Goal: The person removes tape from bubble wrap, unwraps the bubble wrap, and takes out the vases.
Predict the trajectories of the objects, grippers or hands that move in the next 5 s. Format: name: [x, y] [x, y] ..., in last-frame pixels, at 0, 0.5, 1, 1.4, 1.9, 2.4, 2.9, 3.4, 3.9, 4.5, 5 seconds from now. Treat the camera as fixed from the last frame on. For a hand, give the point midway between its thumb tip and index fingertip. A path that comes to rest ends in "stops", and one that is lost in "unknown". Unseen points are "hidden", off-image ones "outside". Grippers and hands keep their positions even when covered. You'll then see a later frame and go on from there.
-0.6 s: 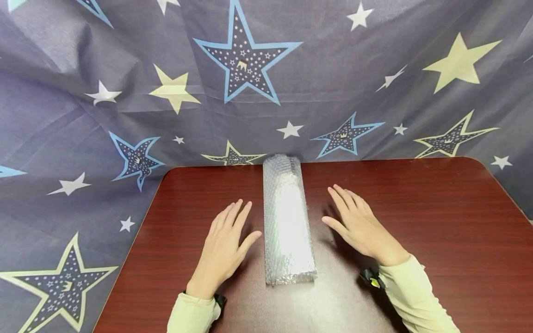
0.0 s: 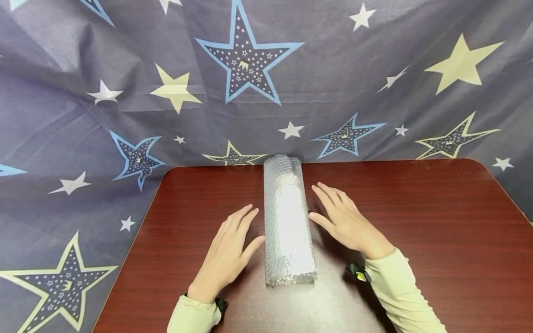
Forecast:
left hand: [255, 222] [261, 229] [273, 238] [280, 247] [283, 251] [283, 255] [282, 255] [282, 255] [282, 255] [282, 250] [277, 239]
right hand: [304, 200] [292, 202] [288, 204] [288, 205] [289, 207] [288, 209] [288, 210] [289, 210] [288, 207] [283, 209] [278, 214]

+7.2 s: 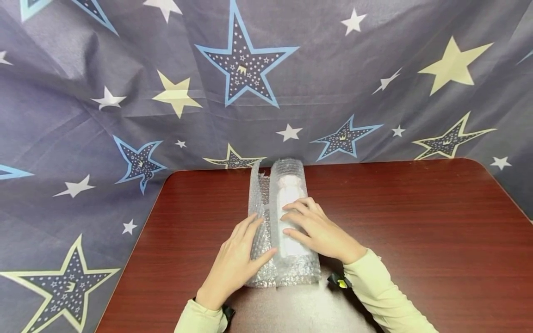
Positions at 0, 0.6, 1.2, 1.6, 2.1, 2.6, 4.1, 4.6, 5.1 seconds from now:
right hand: [276, 226] [276, 227] [263, 256] [269, 268] [268, 267] [269, 265] [280, 246] [286, 240] [286, 250]

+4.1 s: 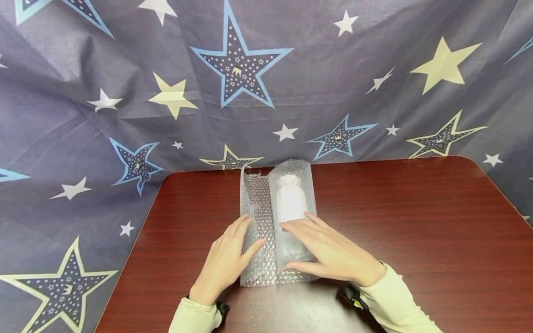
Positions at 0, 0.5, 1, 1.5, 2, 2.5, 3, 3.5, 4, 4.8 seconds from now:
clear bubble wrap sheet: [277, 224] [277, 224] [276, 224] [276, 224] [278, 223] [281, 224] [285, 223] [287, 225] [288, 224] [291, 225]
right hand: [276, 245] [283, 239] [283, 249] [281, 252] [283, 251] [287, 247] [292, 247] [298, 247] [306, 247] [316, 238]

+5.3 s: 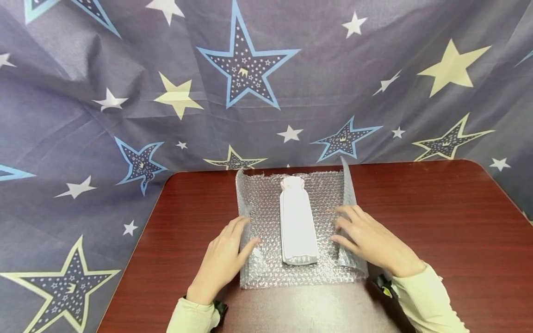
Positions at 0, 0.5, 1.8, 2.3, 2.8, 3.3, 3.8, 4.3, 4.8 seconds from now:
left hand: [248, 227] [243, 228] [233, 232] [230, 234] [226, 235] [220, 236] [222, 226] [233, 218] [253, 207]
right hand: [327, 234] [334, 232] [352, 231] [355, 234] [358, 236] [360, 232] [357, 223] [344, 215] [325, 208]

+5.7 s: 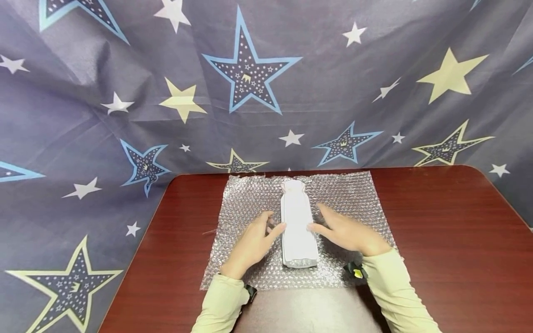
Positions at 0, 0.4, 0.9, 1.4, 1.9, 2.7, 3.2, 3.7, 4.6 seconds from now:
white ribbed vase: [298, 224] [298, 224] [298, 223] [298, 223] [298, 221] [296, 211] [294, 207] [297, 203] [329, 193]
left hand: [273, 216] [278, 221] [283, 222] [284, 223] [284, 220] [281, 211] [280, 209] [282, 207] [313, 200]
right hand: [307, 212] [304, 212] [297, 211] [293, 214] [294, 214] [297, 205] [298, 204] [300, 202] [330, 196]

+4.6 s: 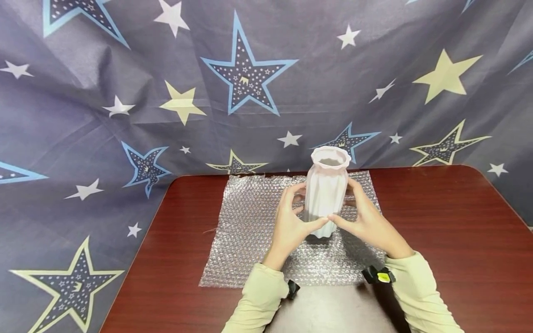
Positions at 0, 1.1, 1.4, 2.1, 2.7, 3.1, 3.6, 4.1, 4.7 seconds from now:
white ribbed vase: [326, 192] [390, 183] [407, 181] [420, 188] stops
left hand: [310, 199] [369, 192] [386, 192] [399, 196] [398, 197] [399, 197] [393, 196] [390, 192] [384, 188]
right hand: [327, 196] [386, 192] [405, 192] [417, 192] [417, 192] [417, 192] [416, 192] [426, 189] [430, 175]

